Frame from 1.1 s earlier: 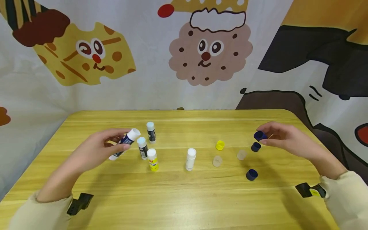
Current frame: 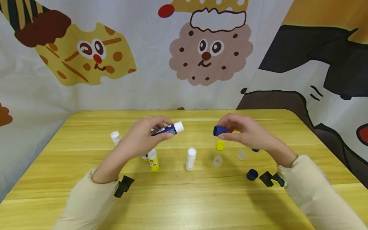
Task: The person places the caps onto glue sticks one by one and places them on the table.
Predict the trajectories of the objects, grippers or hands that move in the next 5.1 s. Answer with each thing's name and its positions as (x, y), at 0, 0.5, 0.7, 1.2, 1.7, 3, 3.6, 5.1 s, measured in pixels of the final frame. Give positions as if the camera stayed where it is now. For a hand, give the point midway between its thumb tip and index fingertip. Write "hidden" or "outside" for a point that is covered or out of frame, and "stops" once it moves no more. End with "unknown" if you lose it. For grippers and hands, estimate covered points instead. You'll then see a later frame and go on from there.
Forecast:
navy glue stick with white base: (167, 130) (178, 138) (181, 141) (183, 144) (182, 143) (183, 143) stops
navy glue stick cap: (220, 131) (206, 135) (204, 137) (204, 139) (204, 139) (202, 140) (202, 142) (201, 144)
left hand: (173, 131) (185, 139) (187, 142) (189, 145) (189, 145) (191, 145) stops
right hand: (220, 134) (206, 138) (204, 140) (203, 142) (203, 142) (202, 143) (202, 144) (201, 147)

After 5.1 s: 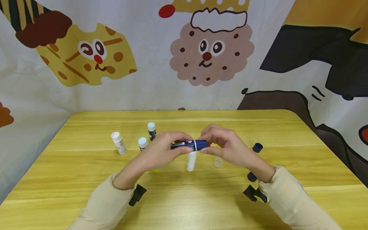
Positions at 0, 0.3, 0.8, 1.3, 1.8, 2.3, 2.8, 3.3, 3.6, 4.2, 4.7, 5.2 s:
navy glue stick cap: (201, 145) (201, 146) (201, 146) (201, 145) (202, 145) (202, 147) (203, 148) (201, 148) (200, 146) (199, 143) (201, 142) (205, 137)
right hand: (202, 148) (201, 149) (201, 149) (201, 149) (202, 149) (202, 151) (202, 152) (201, 151) (200, 149) (200, 145) (201, 144) (205, 139)

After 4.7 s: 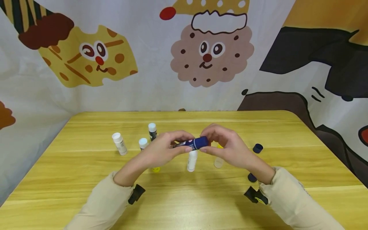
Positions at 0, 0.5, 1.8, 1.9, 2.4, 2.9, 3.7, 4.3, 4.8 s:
navy glue stick with white base: (186, 144) (189, 141) (213, 122) (215, 121) (219, 123) (218, 128) stops
navy glue stick cap: (201, 142) (205, 138) (226, 116) (227, 114) (226, 115) (224, 119) (221, 120) stops
left hand: (195, 144) (193, 141) (160, 134) (157, 134) (144, 134) (136, 137) (134, 142) (138, 144) (141, 144)
right hand: (202, 145) (206, 140) (226, 117) (226, 116) (225, 116) (223, 119) stops

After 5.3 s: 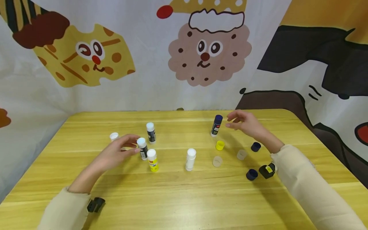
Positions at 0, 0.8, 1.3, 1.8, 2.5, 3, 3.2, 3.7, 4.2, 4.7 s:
dark glue stick with barcode: (143, 149) (143, 149) (143, 149) (143, 148) (143, 149) (143, 149) (142, 148) (141, 146) (137, 141) (137, 134)
dark blue glue stick cap: (256, 147) (256, 147) (256, 147) (256, 147) (256, 148) (256, 148) (256, 148) (256, 145) (257, 138) (254, 130)
left hand: (141, 143) (142, 144) (144, 145) (144, 145) (144, 146) (144, 147) (144, 146) (143, 143) (140, 137) (142, 131)
right hand: (228, 121) (248, 136) (257, 141) (258, 146) (258, 148) (258, 148) (258, 148) (258, 146) (257, 138) (253, 130)

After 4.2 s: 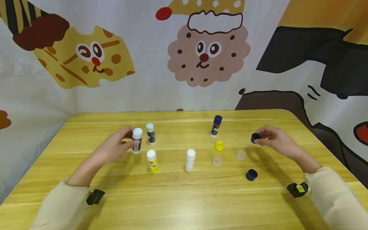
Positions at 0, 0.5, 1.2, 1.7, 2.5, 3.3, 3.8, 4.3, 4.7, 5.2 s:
dark glue stick with barcode: (137, 141) (137, 135) (145, 130) (154, 132) (164, 134) (176, 134) (181, 136) stops
dark blue glue stick cap: (255, 138) (253, 130) (241, 128) (230, 127) (213, 128) (202, 131) (199, 133) (198, 134) stops
left hand: (140, 138) (142, 131) (151, 131) (160, 134) (171, 135) (183, 135) (187, 138) (189, 137) stops
right hand: (256, 138) (252, 130) (240, 128) (230, 129) (211, 130) (200, 133) (197, 136) stops

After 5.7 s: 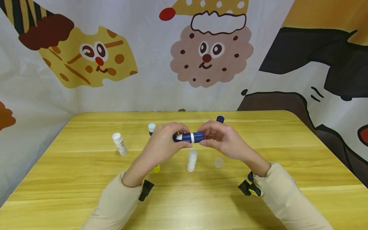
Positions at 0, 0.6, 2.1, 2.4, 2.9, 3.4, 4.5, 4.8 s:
dark blue glue stick cap: (199, 137) (200, 138) (198, 142) stops
right hand: (200, 139) (201, 141) (200, 145) stops

